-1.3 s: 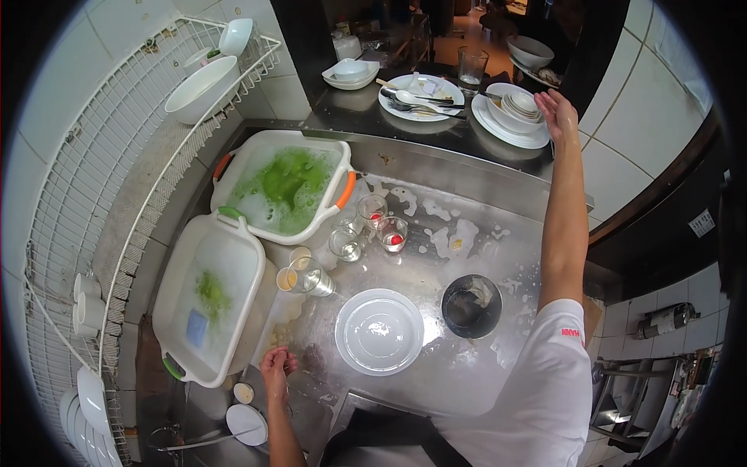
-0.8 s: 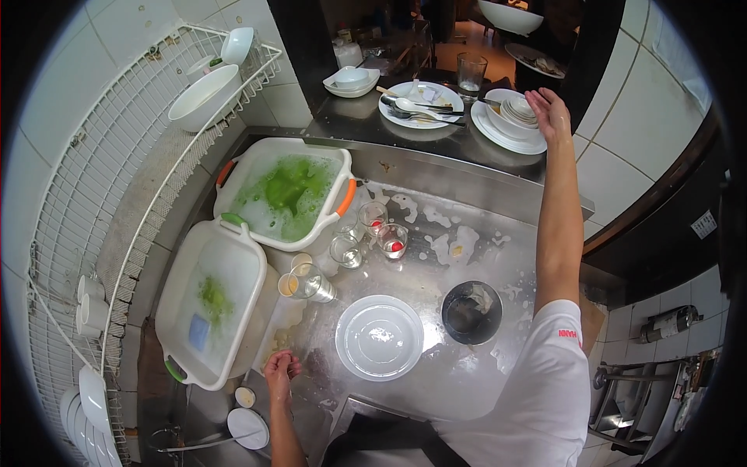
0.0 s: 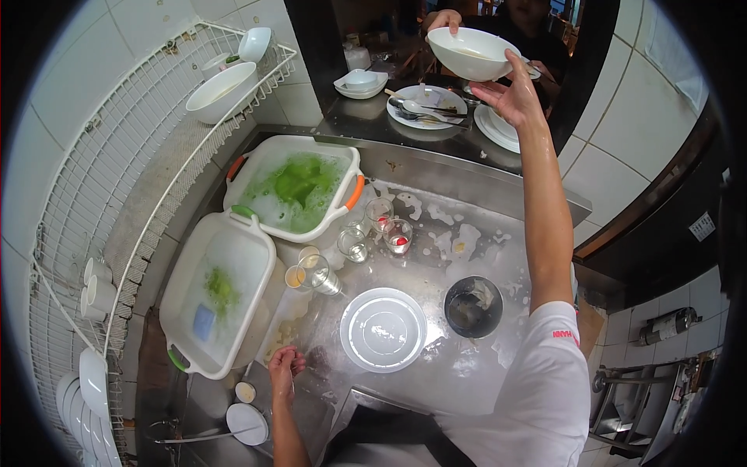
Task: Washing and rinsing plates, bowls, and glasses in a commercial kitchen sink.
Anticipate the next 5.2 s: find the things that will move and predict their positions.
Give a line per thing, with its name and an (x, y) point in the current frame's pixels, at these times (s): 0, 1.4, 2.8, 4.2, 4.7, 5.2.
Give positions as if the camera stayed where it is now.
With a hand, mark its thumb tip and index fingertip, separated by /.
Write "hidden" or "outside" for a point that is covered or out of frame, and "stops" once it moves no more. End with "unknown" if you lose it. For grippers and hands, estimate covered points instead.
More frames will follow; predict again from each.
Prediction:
white soup bowl: (473, 54) (459, 230) (443, 215) stops
large white dinner plate: (528, 71) (528, 71) (431, 172) (508, 248) stops
white rimmed plate: (383, 329) (383, 329) (383, 329) (393, 318) (289, 395) (213, 435)
small white plate: (383, 330) (383, 330) (383, 330) (396, 317) (296, 389) (214, 428)
metal spoon: hidden (499, 63) (432, 157) hidden hidden hidden
left hand: (290, 352)/(293, 348) (297, 358)/(301, 355) (292, 371)/(296, 368) (185, 427)/(186, 422) (217, 434)/(224, 429) (202, 453)/(204, 452)
right hand: (506, 55)/(497, 65) (474, 248)/(473, 239) (481, 185)/(474, 176) (420, 312)/(430, 308) (302, 385)/(311, 370) (213, 411)/(214, 402)

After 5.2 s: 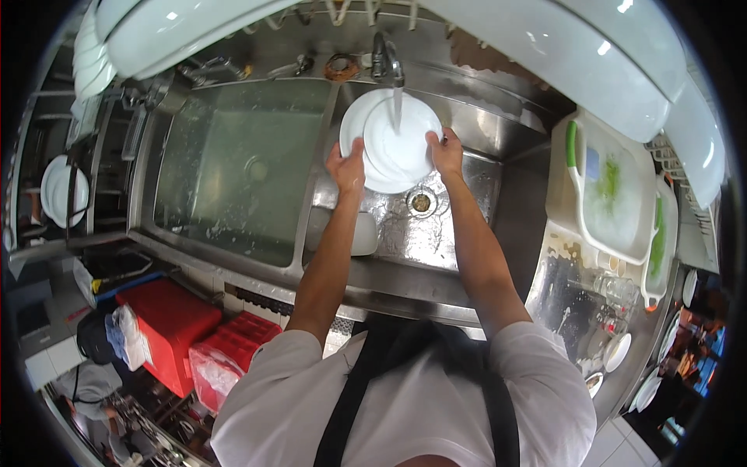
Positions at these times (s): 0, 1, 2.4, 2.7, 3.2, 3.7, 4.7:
large white dinner plate: (594, 384) (594, 384) (594, 384) (594, 384) (594, 384) (594, 384) (578, 384)
white rimmed plate: (390, 140) (367, 163) (428, 189) (428, 189) hidden hidden hidden
small white plate: (397, 137) (470, 187) (506, 223) (506, 223) hidden hidden hidden
metal fork: hidden hidden (578, 401) (578, 401) (574, 405) (565, 419) (571, 415)
metal spoon: hidden hidden (589, 398) (587, 390) (587, 402) (568, 416) (572, 413)
left hand: (365, 138)/(358, 135) (356, 174)/(353, 176) (479, 224)/(478, 222) (575, 351)/(575, 348) (563, 392)/(560, 389) (546, 414)/(547, 411) (601, 379)/(601, 377)
right hand: (431, 136)/(439, 132) (477, 203)/(485, 207) (569, 395)/(568, 394) (577, 401)/(577, 400) (572, 413)/(573, 413) (549, 414)/(548, 410) (549, 413)/(552, 412)

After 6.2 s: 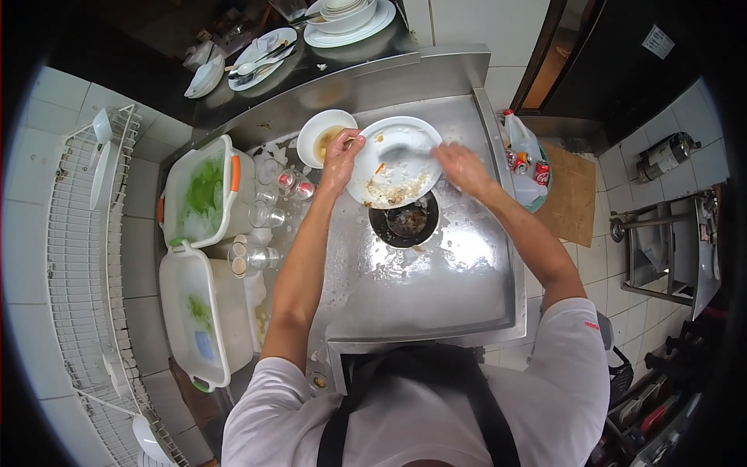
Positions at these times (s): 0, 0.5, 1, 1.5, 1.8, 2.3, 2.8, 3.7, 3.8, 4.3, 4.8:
large white dinner plate: (394, 162) (388, 161) (396, 157) (386, 157) (381, 160) (380, 167) (365, 174) (282, 338) (287, 376) (267, 421) (282, 423)
metal fork: (411, 152) (397, 169) (383, 188) hidden hidden hidden (416, 189) (415, 226) (415, 230) (253, 438) (266, 454)
metal spoon: (409, 152) (394, 169) (380, 188) hidden hidden hidden (414, 190) (413, 228) (413, 232) (254, 426) (270, 446)
left hand: (362, 137)/(364, 135) (360, 138)/(361, 136) (362, 135)/(362, 134) (354, 135)/(354, 134) (354, 134)/(355, 134) (360, 138)/(360, 137) (351, 148)/(351, 145) (262, 360)/(259, 356) (272, 399)/(271, 396) (251, 427)/(254, 426) (271, 430)/(267, 429)
right hand: (448, 168)/(441, 159) (437, 184)/(427, 176) (420, 184)/(414, 179) (448, 182)/(441, 176) (451, 185)/(442, 179) (456, 189)/(445, 180) (457, 190)/(447, 182) (463, 221)/(463, 212) (439, 234)/(438, 226) (263, 424)/(265, 421) (254, 444)/(255, 444)

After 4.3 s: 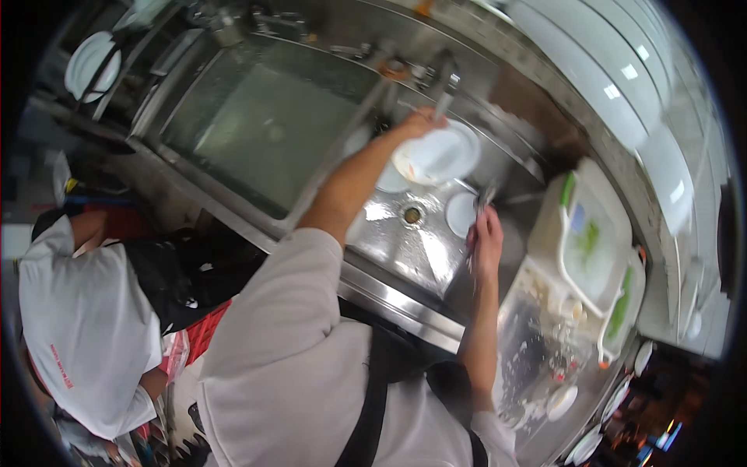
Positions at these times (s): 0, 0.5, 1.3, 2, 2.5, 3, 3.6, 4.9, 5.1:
white soup bowl: (561, 402) (561, 402) (561, 402) (561, 402) (561, 402) (561, 402) (561, 402) (517, 440) (519, 441)
large white dinner plate: (437, 153) (421, 171) (454, 152) (424, 145) (384, 191) (397, 163) stops
metal fork: (487, 201) (422, 159) hidden hidden hidden hidden hidden hidden hidden
metal spoon: (487, 201) (422, 159) hidden hidden hidden hidden hidden hidden hidden
left hand: (447, 128)/(440, 126) (420, 143)/(425, 141) (428, 114)/(432, 110) (413, 108)/(416, 106) (359, 188)/(357, 186) (405, 156)/(410, 158) (415, 164)/(407, 165) (447, 290)/(444, 284) (444, 289)/(441, 284)
right hand: (481, 217)/(475, 212) (432, 121)/(430, 121) (634, 310)/(633, 311) (552, 258)/(563, 252) (550, 261)/(564, 255) (548, 261)/(565, 255) (543, 316)/(555, 314) (497, 445)/(502, 446) (498, 445)/(503, 448)

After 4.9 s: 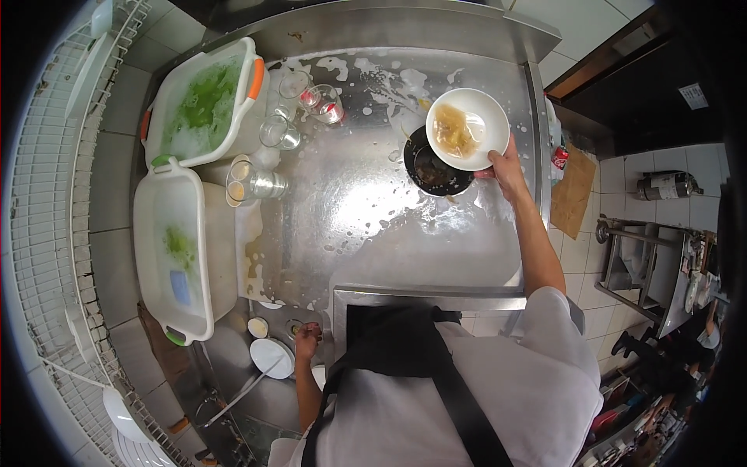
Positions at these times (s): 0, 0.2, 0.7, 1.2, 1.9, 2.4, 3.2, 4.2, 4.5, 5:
white soup bowl: (467, 128) (467, 127) (469, 119) (298, 302) (246, 395) (231, 408) (319, 309) (312, 313) stops
left hand: (318, 327)/(317, 325) (319, 329)/(319, 327) (325, 338)/(329, 335) (230, 387)/(231, 384) (249, 397)/(250, 389) (235, 411)/(225, 407) (310, 321)/(305, 318) (300, 337)/(301, 338) (291, 322)/(297, 320) (309, 332)/(311, 329)
right hand: (490, 154)/(494, 129) (490, 153)/(497, 128) (505, 143)/(507, 114) (315, 299)/(307, 279) (258, 386)/(246, 375) (293, 333)/(287, 329) (345, 348)/(342, 343) outside outside outside

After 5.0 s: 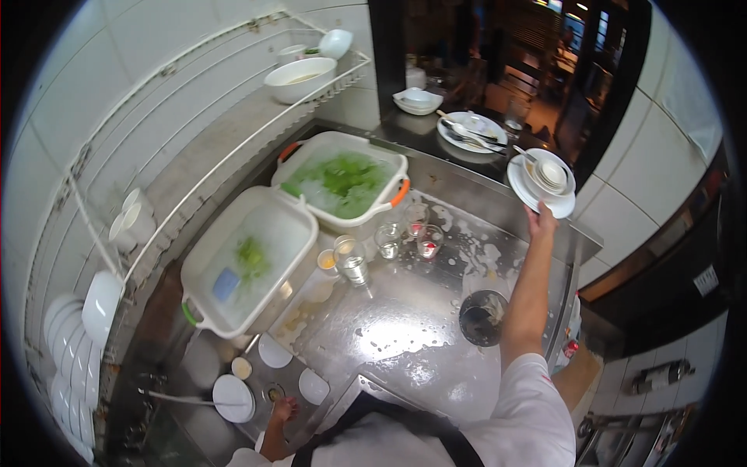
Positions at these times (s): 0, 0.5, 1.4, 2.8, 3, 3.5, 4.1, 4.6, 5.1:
white plate with bowl and ladle: (540, 184) (528, 219) (400, 321) stops
stack of small white bowls: (550, 174) (539, 214) (401, 323) (316, 316) (310, 330) (311, 332) (315, 331) (320, 323) (327, 323)
left hand: (294, 400)/(296, 399) (290, 391)/(292, 392) (383, 331)/(381, 317) (308, 314)/(308, 307) (299, 328)/(301, 322) (309, 340)/(304, 329) (313, 339)/(307, 327) (310, 330)/(308, 321) (314, 326)/(315, 319)
right hand: (540, 198)/(545, 195) (532, 248)/(539, 238) (424, 347)/(428, 334) (326, 313)/(332, 304) (312, 328)/(320, 309) (321, 347)/(310, 320) (327, 349)/(311, 319) (326, 340)/(317, 312) (326, 336)/(319, 320)

